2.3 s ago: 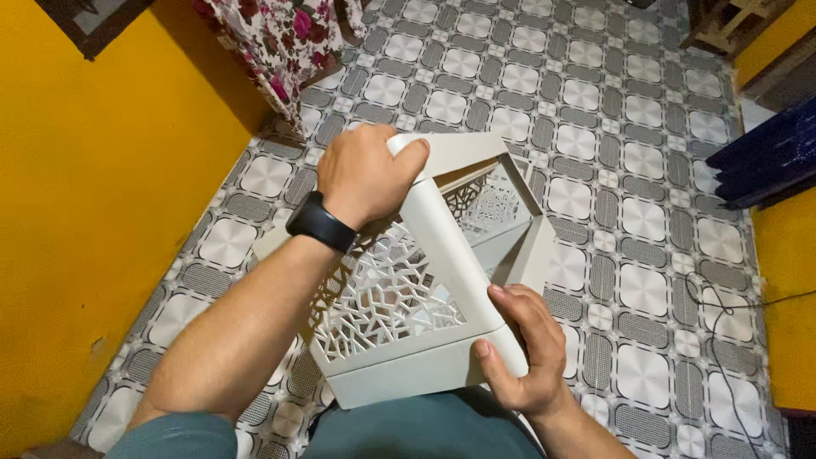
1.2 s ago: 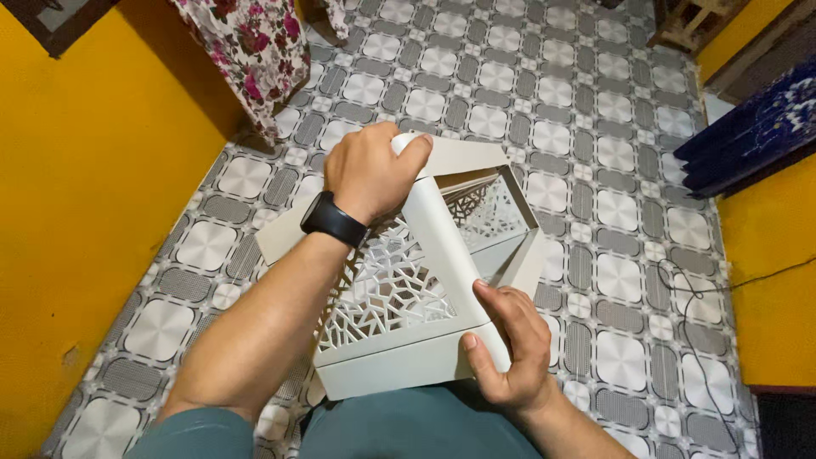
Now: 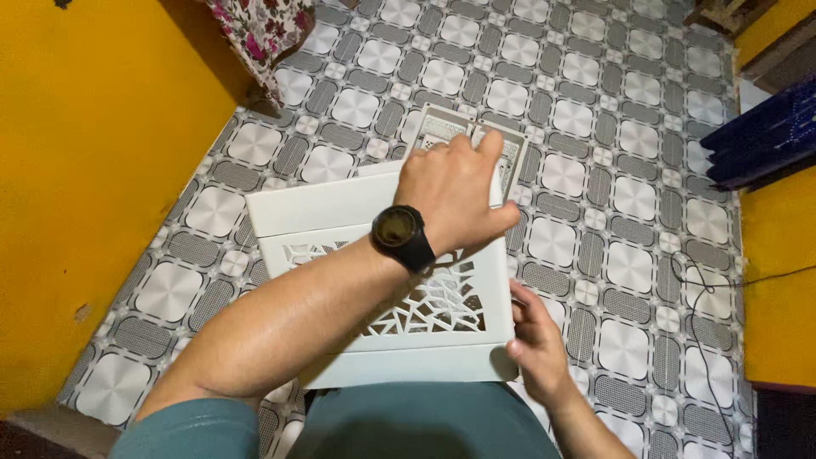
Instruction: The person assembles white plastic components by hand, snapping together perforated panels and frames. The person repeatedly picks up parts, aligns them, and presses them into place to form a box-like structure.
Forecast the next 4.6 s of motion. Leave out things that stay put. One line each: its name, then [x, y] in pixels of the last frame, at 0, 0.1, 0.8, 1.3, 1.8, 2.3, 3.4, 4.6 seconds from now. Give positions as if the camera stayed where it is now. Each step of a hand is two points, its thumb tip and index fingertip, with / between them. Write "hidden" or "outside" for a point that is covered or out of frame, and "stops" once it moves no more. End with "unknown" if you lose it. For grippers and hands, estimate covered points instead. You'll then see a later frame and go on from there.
white plastic rack with lattice panels: [395, 296] [398, 297] [379, 265] [392, 264] [389, 267] [475, 254] [438, 270] [441, 244]
left hand: [507, 202]/[483, 151] [515, 210]/[493, 164] [520, 226]/[506, 194] [529, 238]/[529, 200] [521, 243]/[512, 203] [360, 279]/[351, 239] [372, 232]/[378, 206] [361, 330]/[370, 303]
right hand: [510, 340]/[503, 284] [512, 322]/[492, 286] [504, 315]/[481, 302] [581, 219]/[540, 176] [557, 191]/[493, 201] [627, 250]/[610, 241] [582, 228]/[541, 202] [744, 347]/[583, 315]

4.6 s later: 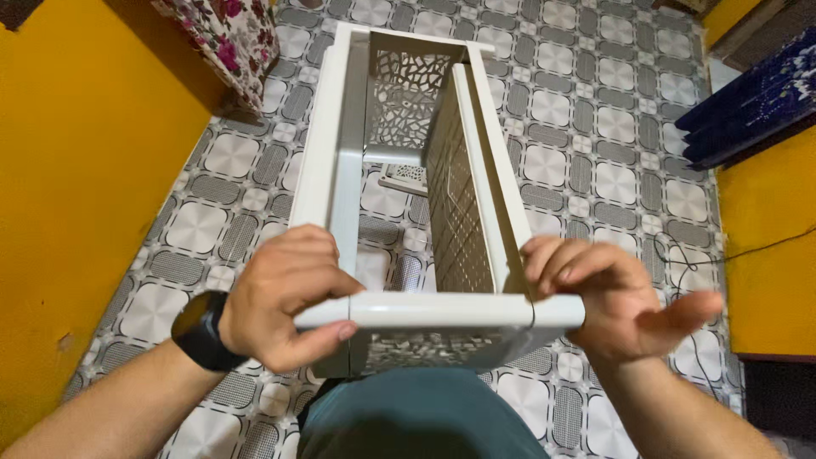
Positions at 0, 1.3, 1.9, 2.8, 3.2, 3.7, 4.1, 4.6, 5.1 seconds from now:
white plastic rack with lattice panels: [421, 229] [406, 220] [423, 240] [412, 223] [401, 267] [410, 293] [408, 289] [399, 281] [398, 252]
left hand: [346, 324]/[352, 295] [261, 159]/[283, 163] [306, 245]/[296, 202] [346, 278]/[316, 233] [280, 166]/[302, 143] [315, 178]/[333, 169] [295, 170]/[318, 164] [278, 163]/[301, 161] [272, 176]/[288, 170]
right hand: [722, 306]/[567, 289] [529, 252]/[513, 218] [519, 290]/[510, 243] [499, 275]/[494, 243] [511, 319]/[499, 274] [563, 256]/[523, 260] [555, 193]/[510, 181] [556, 109]/[503, 97] [488, 139]/[487, 128]

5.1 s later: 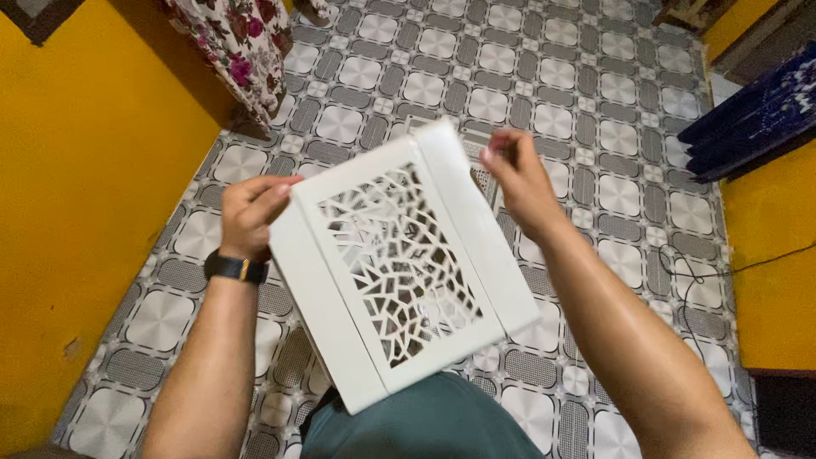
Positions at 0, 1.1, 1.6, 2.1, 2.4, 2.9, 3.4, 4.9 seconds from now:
white plastic rack with lattice panels: [402, 265] [399, 256] [383, 261] [369, 247] [363, 255] [368, 247] [378, 265] [380, 225]
left hand: [281, 191]/[296, 186] [330, 309]/[322, 292] [414, 128]/[398, 152] [401, 137]/[383, 138] [384, 159]/[354, 174] [363, 167]/[351, 154] [294, 200]/[292, 180] [285, 192]/[282, 187]
right hand: [489, 156]/[489, 146] [474, 259]/[484, 242] [452, 285]/[461, 259] [453, 288]/[473, 260] [468, 287]/[484, 262] [485, 283]/[500, 261] [491, 309]/[497, 288] [485, 212]/[475, 217]

